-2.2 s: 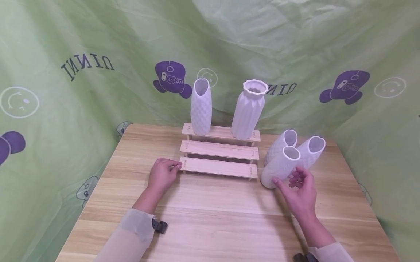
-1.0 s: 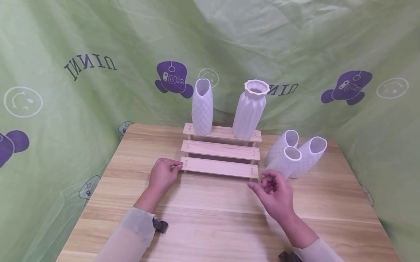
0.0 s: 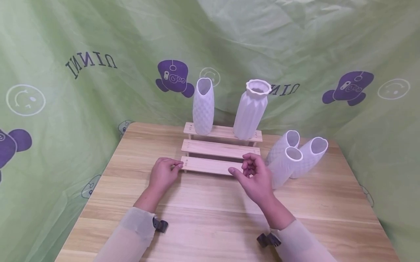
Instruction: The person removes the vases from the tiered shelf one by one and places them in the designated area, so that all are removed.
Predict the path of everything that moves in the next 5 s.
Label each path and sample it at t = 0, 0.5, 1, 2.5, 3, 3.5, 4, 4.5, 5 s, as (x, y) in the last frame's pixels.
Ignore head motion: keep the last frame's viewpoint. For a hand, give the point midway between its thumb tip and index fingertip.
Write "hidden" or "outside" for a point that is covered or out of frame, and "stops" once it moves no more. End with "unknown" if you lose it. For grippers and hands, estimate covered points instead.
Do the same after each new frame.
white diamond-textured vase with slanted opening: (203, 108) (203, 108) (203, 108) (204, 107) (205, 110) (206, 115) (208, 122) (209, 128) (212, 134)
right hand: (238, 165) (224, 152) (216, 138) (203, 115) (204, 117) (205, 123) (206, 130) (207, 136) (210, 142)

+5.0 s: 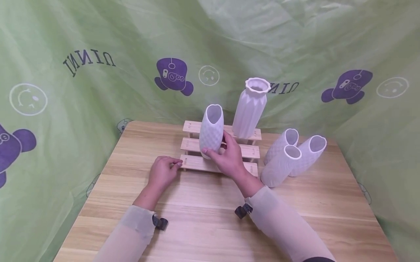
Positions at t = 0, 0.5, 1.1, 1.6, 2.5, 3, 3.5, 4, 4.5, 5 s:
white diamond-textured vase with slanted opening: (211, 132) (216, 139) (224, 146) (231, 152) (252, 165) (260, 174) (272, 181) (284, 186) (293, 187) (299, 186)
right hand: (209, 140) (214, 149) (221, 155) (228, 161) (247, 173) (255, 181) (266, 189) (278, 193) (288, 194) (293, 193)

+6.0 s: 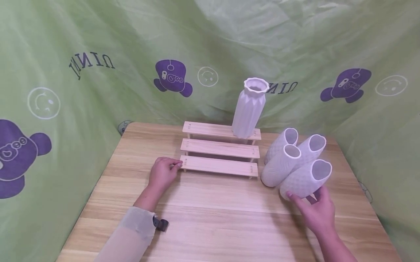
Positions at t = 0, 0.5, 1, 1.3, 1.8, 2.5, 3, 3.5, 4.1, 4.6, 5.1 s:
right hand: (301, 187) (303, 183) (303, 181) (302, 181) (302, 180) (302, 181) (305, 183) (306, 187) (296, 189) (287, 187) (270, 182)

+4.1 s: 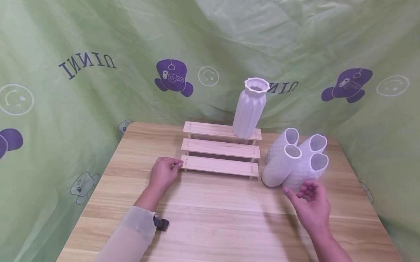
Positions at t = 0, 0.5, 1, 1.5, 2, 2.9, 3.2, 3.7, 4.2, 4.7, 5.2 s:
right hand: (297, 189) (288, 187) (271, 181) (260, 172) (251, 160) (248, 140) (248, 136) (248, 125) (247, 115) (247, 114) (246, 119)

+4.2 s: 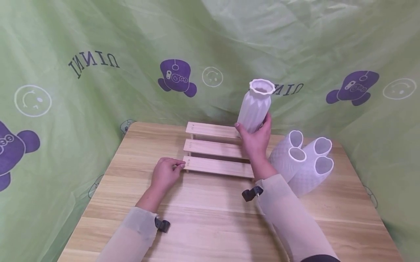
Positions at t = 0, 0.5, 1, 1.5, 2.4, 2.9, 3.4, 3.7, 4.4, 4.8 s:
white ribbed vase with scalloped rim: (253, 111) (254, 111) (253, 115) (253, 123) (249, 141) (250, 147) (250, 154) (252, 158) (255, 167) (261, 174)
right hand: (251, 117) (251, 116) (250, 120) (249, 128) (245, 147) (246, 153) (246, 160) (248, 164) (251, 174) (256, 181)

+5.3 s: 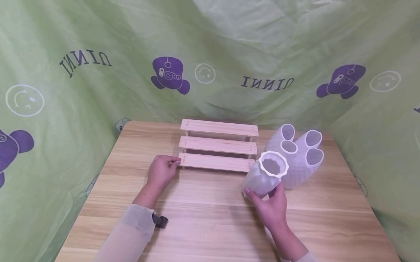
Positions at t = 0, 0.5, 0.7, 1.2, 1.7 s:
white ribbed vase with scalloped rim: (264, 177) (278, 182) (282, 183) (290, 185) (290, 184)
right hand: (258, 182) (272, 189) (277, 191) (285, 191) (285, 190)

